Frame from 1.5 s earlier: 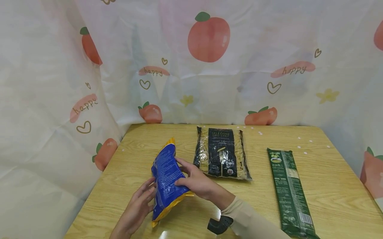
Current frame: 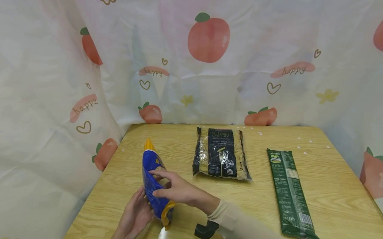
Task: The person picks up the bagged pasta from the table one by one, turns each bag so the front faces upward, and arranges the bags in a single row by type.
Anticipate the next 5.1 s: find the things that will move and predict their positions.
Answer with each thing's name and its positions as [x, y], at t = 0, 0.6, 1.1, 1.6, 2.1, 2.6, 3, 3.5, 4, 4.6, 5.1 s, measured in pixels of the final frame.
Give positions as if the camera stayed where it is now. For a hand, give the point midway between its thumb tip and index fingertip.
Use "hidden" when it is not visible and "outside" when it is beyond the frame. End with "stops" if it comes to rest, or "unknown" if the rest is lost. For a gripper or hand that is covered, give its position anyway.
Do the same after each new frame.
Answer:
blue and yellow orecchiette pasta bag: [156, 185] [152, 186] [149, 188] [148, 188] [149, 189] [146, 189] [146, 190] [144, 190] [147, 189] [151, 187] [156, 181]
left hand: [157, 182] [153, 182] [149, 185] [151, 186] [146, 189] [140, 188] [140, 187] [140, 189] [144, 189] [146, 193] unknown
right hand: [157, 181] [155, 181] [152, 191] [159, 192] [176, 184] [174, 184] [168, 184] [166, 181] [168, 177] [172, 173] [176, 169]

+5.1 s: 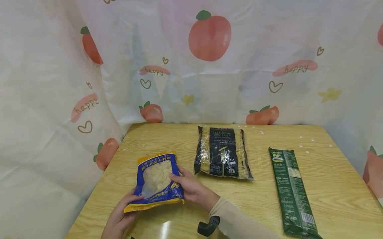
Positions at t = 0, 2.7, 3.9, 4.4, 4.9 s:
blue and yellow orecchiette pasta bag: [157, 181] [170, 150] stops
right hand: [177, 168] [190, 147] [195, 142] [225, 143] [265, 153]

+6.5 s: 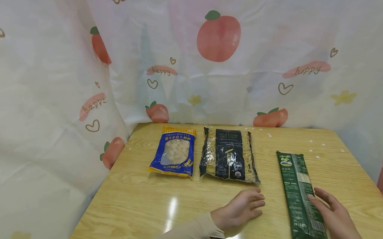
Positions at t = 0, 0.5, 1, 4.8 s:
long green spaghetti bag: [300, 195] [295, 195] [291, 195] [308, 206]
left hand: [267, 194] [279, 198] [282, 198] [297, 210]

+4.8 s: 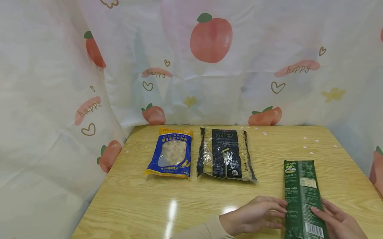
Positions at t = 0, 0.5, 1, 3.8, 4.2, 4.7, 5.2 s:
long green spaghetti bag: [303, 201] [302, 200] [298, 197] [283, 194] [285, 190] [286, 181] [284, 173]
left hand: [293, 206] [294, 207] [294, 210] [293, 208] [290, 200] [290, 191] [289, 187]

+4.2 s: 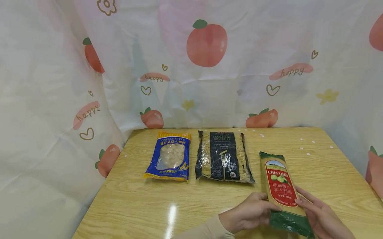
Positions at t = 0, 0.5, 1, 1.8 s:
long green spaghetti bag: [282, 191] [283, 182] [281, 174] [278, 167]
left hand: [287, 201] [287, 192] [286, 188] [286, 189]

